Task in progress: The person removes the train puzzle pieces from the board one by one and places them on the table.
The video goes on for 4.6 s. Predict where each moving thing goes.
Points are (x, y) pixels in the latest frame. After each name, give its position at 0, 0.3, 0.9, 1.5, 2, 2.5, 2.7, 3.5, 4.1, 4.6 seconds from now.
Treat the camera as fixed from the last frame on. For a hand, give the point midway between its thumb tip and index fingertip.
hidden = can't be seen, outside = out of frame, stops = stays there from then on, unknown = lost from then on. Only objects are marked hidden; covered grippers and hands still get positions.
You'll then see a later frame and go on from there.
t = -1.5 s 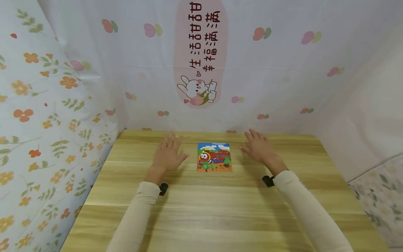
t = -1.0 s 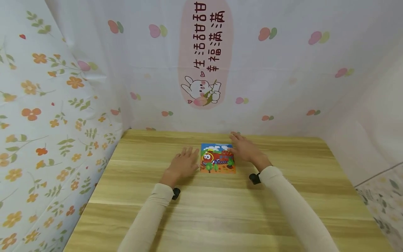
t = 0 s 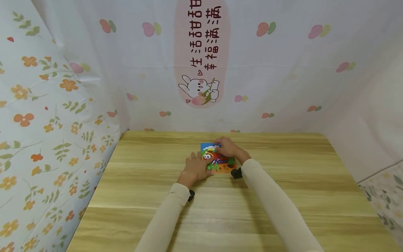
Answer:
top-left puzzle piece with sky and green hill: (207, 148) (207, 148) (207, 146) (207, 147) (207, 147) (221, 146) (227, 146) (242, 148) stops
right hand: (216, 146) (216, 146) (216, 146) (213, 144) (213, 144) (227, 141) (234, 142) (248, 145) stops

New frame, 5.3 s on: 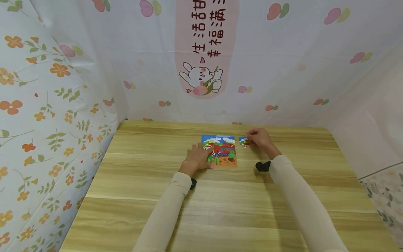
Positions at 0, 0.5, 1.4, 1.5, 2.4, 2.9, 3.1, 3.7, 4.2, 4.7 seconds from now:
top-middle puzzle piece with sky and clouds: (218, 140) (218, 140) (218, 140) (218, 140) (217, 139) (218, 138) (221, 136) (231, 136) (243, 134) (251, 136)
right hand: (249, 136) (237, 135) (223, 142) (223, 142) (223, 140) (225, 140) (227, 139) (237, 136) (250, 135) (259, 137)

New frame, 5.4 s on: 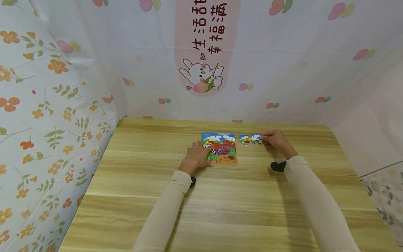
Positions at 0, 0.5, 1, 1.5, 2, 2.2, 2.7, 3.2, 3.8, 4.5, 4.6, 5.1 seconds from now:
right hand: (264, 137) (264, 138) (265, 139) (265, 140) (267, 138) (266, 137) (254, 135) (239, 137) (229, 139) stops

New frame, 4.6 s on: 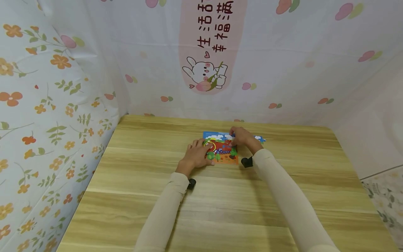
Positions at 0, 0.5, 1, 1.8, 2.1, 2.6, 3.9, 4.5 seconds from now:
top-right puzzle piece with cloud and red carriage: (230, 138) (230, 138) (230, 138) (234, 135) (240, 136) (250, 136) (273, 140) (271, 140)
right hand: (232, 140) (232, 139) (234, 136) (240, 134) (246, 134) (257, 134) (280, 139) (275, 138)

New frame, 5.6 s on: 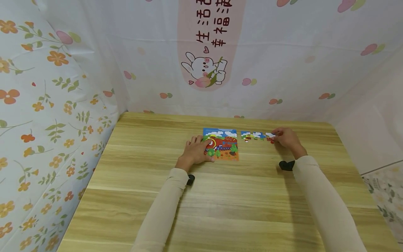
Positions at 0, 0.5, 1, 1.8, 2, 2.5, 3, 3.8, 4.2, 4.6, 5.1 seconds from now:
right hand: (275, 136) (275, 134) (265, 132) (238, 135) (229, 138) (218, 139) stops

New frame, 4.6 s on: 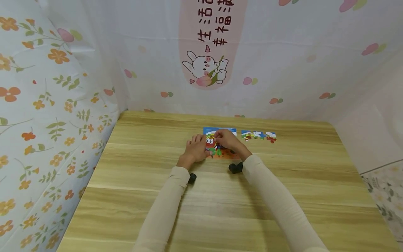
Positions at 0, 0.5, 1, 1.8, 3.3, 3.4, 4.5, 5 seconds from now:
puzzle piece with red train face: (210, 141) (210, 141) (210, 141) (217, 138) (247, 146) stops
right hand: (216, 139) (217, 139) (219, 139) (223, 135) (255, 146) stops

